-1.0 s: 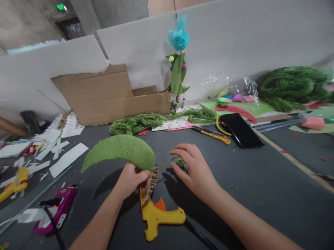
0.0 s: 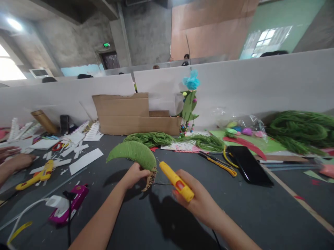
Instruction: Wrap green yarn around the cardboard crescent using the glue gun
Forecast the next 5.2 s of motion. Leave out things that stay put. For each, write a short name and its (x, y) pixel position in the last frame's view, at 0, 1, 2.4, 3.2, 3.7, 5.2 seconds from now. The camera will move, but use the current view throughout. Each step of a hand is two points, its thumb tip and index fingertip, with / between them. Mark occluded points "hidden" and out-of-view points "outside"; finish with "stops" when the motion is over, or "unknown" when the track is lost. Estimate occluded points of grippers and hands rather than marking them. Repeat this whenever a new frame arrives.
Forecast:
yarn-wrapped cardboard crescent: (138, 151) (137, 155) (130, 152) (148, 161) (149, 162) (158, 167)
yellow hot glue gun: (177, 183) (175, 189) (157, 213) (160, 221) stops
loose green yarn strand: (166, 184) (166, 184) (166, 184) (185, 184) hidden hidden
left hand: (150, 173)/(152, 169) (150, 179)/(153, 173) (144, 170)/(144, 170) (155, 192)/(160, 188) (158, 195)/(165, 189) (162, 195)/(168, 184)
right hand: (174, 189)/(176, 190) (169, 192)/(171, 195) (163, 220)/(166, 215) (169, 191)/(171, 194) (170, 188)/(172, 192) (169, 189)/(171, 195)

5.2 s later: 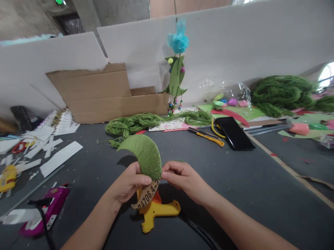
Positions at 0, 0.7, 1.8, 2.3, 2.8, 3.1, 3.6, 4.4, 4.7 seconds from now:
yarn-wrapped cardboard crescent: (146, 152) (142, 149) (124, 154) (139, 155) (139, 155) (140, 154) (152, 148) (131, 148) (136, 144)
loose green yarn strand: hidden hidden (182, 166) (179, 164) (176, 178) hidden hidden (183, 167) (181, 163)
left hand: (153, 181)/(159, 168) (152, 179)/(157, 166) (155, 174)/(160, 160) (154, 176)/(157, 172) (150, 176)/(153, 171) (151, 178)/(153, 170) (157, 178)/(157, 164) (159, 171)/(158, 154) (154, 169)/(161, 160)
right hand: (160, 174)/(164, 180) (163, 170)/(165, 176) (161, 184)/(161, 188) (159, 182)/(162, 185) (163, 176)/(166, 178) (163, 176)/(161, 177) (163, 174)/(167, 179) (160, 181)/(164, 187) (163, 179)/(165, 185)

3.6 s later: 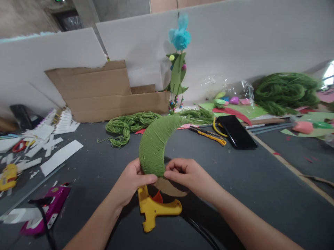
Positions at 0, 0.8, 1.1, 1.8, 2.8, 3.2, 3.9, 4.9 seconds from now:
yarn-wrapped cardboard crescent: (153, 147) (131, 147) (137, 143) (149, 141) (150, 139) (148, 142) (152, 145) (149, 144)
left hand: (158, 178)/(158, 163) (160, 171)/(159, 153) (155, 169)/(162, 159) (155, 164)/(162, 163) (158, 172)/(161, 167) (158, 175)/(161, 165) (155, 172)/(158, 153) (157, 170)/(156, 156)
right hand: (164, 174)/(168, 178) (161, 181)/(166, 187) (165, 179)/(166, 185) (166, 173)/(167, 177) (168, 169)/(170, 174) (167, 170)/(165, 173) (166, 170)/(169, 176) (167, 168)/(167, 173)

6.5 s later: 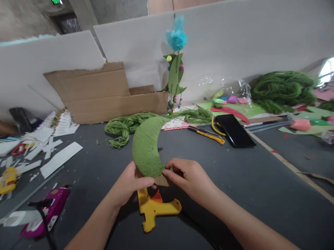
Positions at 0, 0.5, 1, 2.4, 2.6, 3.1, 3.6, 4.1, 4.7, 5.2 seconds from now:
yarn-wrapped cardboard crescent: (146, 149) (148, 148) (148, 148) (119, 177) (122, 178) (122, 164) (121, 166) (123, 161) (123, 160) (130, 160)
loose green yarn strand: hidden hidden hidden (181, 166) (180, 167) (180, 166) (180, 165) (180, 164) (179, 165) (180, 179)
right hand: (164, 171)/(167, 177) (165, 180)/(166, 181) (166, 178)/(168, 183) (164, 176)/(163, 180) (161, 177)/(160, 181) (160, 185)/(161, 191) (161, 183)/(161, 189) (163, 178)/(161, 184) (160, 184)/(157, 188) (163, 176)/(165, 179)

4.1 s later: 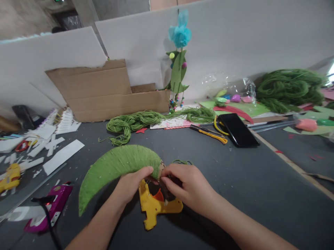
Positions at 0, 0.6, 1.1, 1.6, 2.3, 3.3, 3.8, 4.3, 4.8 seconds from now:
yarn-wrapped cardboard crescent: (125, 159) (125, 158) (132, 159) (138, 157) (149, 145) (150, 141) (152, 141) (151, 141) (154, 139)
loose green yarn strand: (182, 163) (181, 164) (182, 178) (184, 182) (186, 183) (183, 170) (186, 172) (185, 170) (189, 179)
left hand: (151, 167)/(156, 176) (150, 164)/(154, 174) (151, 176)/(156, 182) (150, 178)/(155, 183) (160, 172)/(161, 157) (156, 169)/(160, 156) (158, 171)/(162, 158) (158, 169)/(160, 155) (161, 169)/(162, 159)
right hand: (165, 177)/(163, 182) (162, 182)/(159, 187) (165, 174)/(167, 178) (168, 179)/(169, 183) (169, 163)/(172, 169) (172, 164)/(170, 168) (171, 166)/(173, 170) (172, 169)/(171, 169) (172, 160)/(176, 167)

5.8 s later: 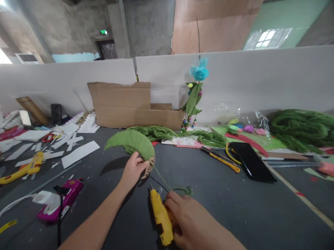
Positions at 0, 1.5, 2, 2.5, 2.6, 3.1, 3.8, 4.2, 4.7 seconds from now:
yarn-wrapped cardboard crescent: (138, 142) (146, 145) (146, 145) (138, 143) (132, 142) (152, 150) (164, 151) stops
yellow hot glue gun: (162, 217) (181, 186) (183, 183) (181, 187) (165, 210) (160, 227) stops
loose green yarn strand: (183, 191) (183, 191) (183, 191) (183, 191) (183, 191) (178, 190) (185, 202) stops
left hand: (151, 161)/(144, 160) (158, 170)/(152, 165) (159, 170)/(154, 163) (152, 163)/(148, 157) (148, 159)/(144, 154) (163, 176)/(157, 173) (167, 181)/(167, 173) (165, 180)/(166, 171) (165, 179)/(166, 170)
right hand: (175, 225)/(168, 219) (173, 189)/(182, 197) (175, 186)/(182, 193) (176, 196)/(181, 197) (169, 216)/(173, 212) (171, 190)/(174, 179) (176, 181)/(175, 186) (178, 178)/(179, 184) (179, 177)/(176, 180)

